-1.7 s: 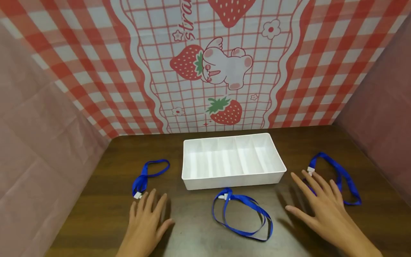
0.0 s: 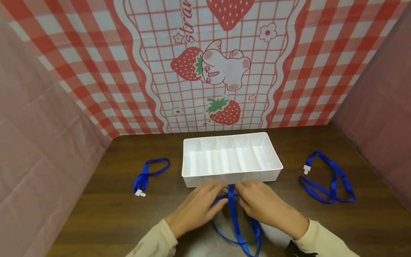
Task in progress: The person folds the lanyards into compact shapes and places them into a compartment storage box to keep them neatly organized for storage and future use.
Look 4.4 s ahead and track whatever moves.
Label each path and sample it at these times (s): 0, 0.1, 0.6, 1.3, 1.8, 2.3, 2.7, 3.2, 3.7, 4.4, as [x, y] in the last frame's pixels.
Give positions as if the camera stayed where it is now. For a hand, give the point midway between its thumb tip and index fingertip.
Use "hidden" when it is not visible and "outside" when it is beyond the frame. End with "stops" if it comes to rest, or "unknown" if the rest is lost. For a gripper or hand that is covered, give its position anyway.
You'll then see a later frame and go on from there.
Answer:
blue lanyard with white clip: [236, 218] [235, 217] [239, 210] [235, 208] [225, 201] [227, 200] [231, 184] [226, 177] [233, 172] [232, 167]
left hand: [232, 192] [236, 189] [238, 188] [230, 183] [212, 188] [206, 189] [194, 185] [183, 183] [179, 179] [166, 171]
right hand: [243, 196] [244, 193] [237, 183] [233, 176] [225, 187] [231, 189] [243, 186] [258, 176] [266, 169] [274, 169]

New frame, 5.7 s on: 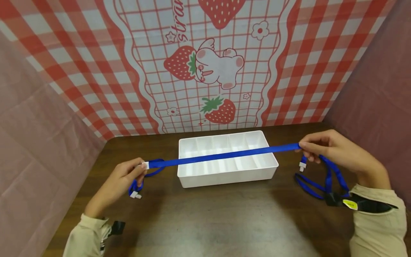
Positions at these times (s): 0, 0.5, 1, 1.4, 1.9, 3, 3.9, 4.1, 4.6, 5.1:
blue lanyard with white clip: [225, 156] [224, 158] [216, 170] [220, 175] [218, 195] [225, 224] [226, 208] [229, 206] [224, 196] [224, 190]
left hand: [151, 169] [146, 167] [136, 187] [155, 178] [160, 178] [226, 188] [239, 186] [245, 186] [241, 184] [234, 184]
right hand: [303, 149] [306, 141] [302, 144] [292, 145] [283, 171] [250, 190] [240, 186] [239, 187] [239, 184] [247, 178]

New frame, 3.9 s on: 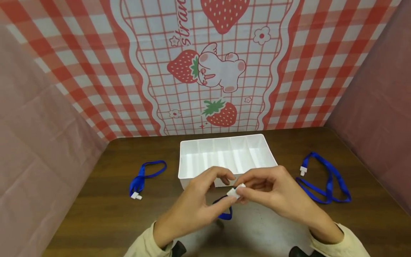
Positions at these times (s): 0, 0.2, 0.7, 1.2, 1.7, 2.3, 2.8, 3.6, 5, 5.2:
blue lanyard with white clip: [226, 209] [229, 208] [224, 197] [224, 191] [227, 183] [231, 177] [233, 173] [234, 167] [241, 170] [245, 179]
left hand: [240, 188] [246, 188] [241, 186] [234, 185] [228, 183] [223, 182] [216, 180] [203, 174] [210, 182] [214, 199]
right hand: [241, 188] [240, 189] [239, 185] [248, 179] [263, 170] [275, 162] [282, 157] [285, 153] [288, 149] [287, 150]

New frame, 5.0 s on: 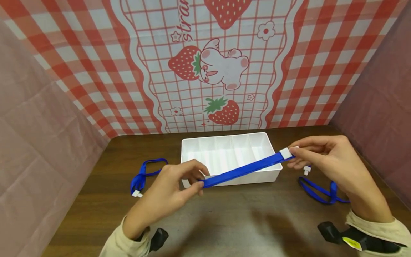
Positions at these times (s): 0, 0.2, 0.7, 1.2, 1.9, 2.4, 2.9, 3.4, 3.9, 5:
blue lanyard with white clip: [244, 170] [248, 178] [248, 183] [240, 194] [226, 190] [220, 200] [225, 194] [231, 181] [230, 184] [236, 177]
left hand: [212, 182] [216, 199] [215, 207] [218, 217] [224, 187] [226, 188] [228, 183] [239, 180] [241, 183] [233, 186]
right hand: [293, 148] [291, 150] [286, 155] [266, 164] [243, 174] [234, 183] [231, 183] [238, 179] [236, 177] [253, 165]

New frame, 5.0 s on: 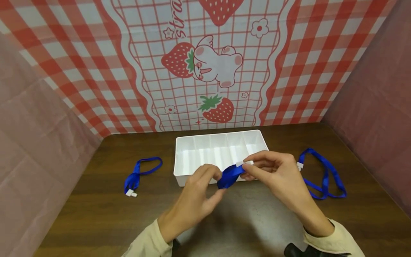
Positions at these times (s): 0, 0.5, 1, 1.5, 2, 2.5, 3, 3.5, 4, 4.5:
blue lanyard with white clip: [230, 175] [228, 176] [223, 174] [222, 176] [225, 180] [224, 180] [226, 183] [222, 184] [228, 186] [230, 181]
left hand: [226, 184] [223, 180] [214, 172] [212, 172] [217, 181] [217, 181] [224, 183] [222, 185] [227, 192] [224, 189]
right hand: [247, 163] [245, 163] [241, 170] [240, 173] [242, 171] [241, 170] [241, 170] [238, 174] [242, 172] [248, 168]

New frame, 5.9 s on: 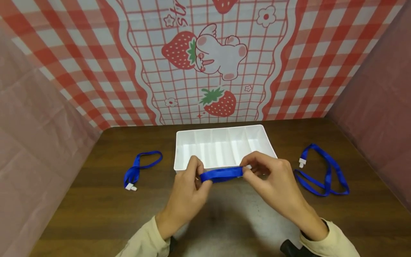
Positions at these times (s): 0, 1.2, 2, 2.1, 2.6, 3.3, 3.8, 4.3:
blue lanyard with white clip: [223, 174] [231, 177] [233, 184] [232, 190] [224, 186] [214, 184] [220, 180] [223, 184]
left hand: [209, 176] [222, 181] [225, 201] [226, 207] [229, 189] [223, 179] [222, 175] [226, 182]
right hand: [247, 168] [252, 164] [247, 169] [244, 172] [232, 178] [224, 182] [231, 178] [235, 185]

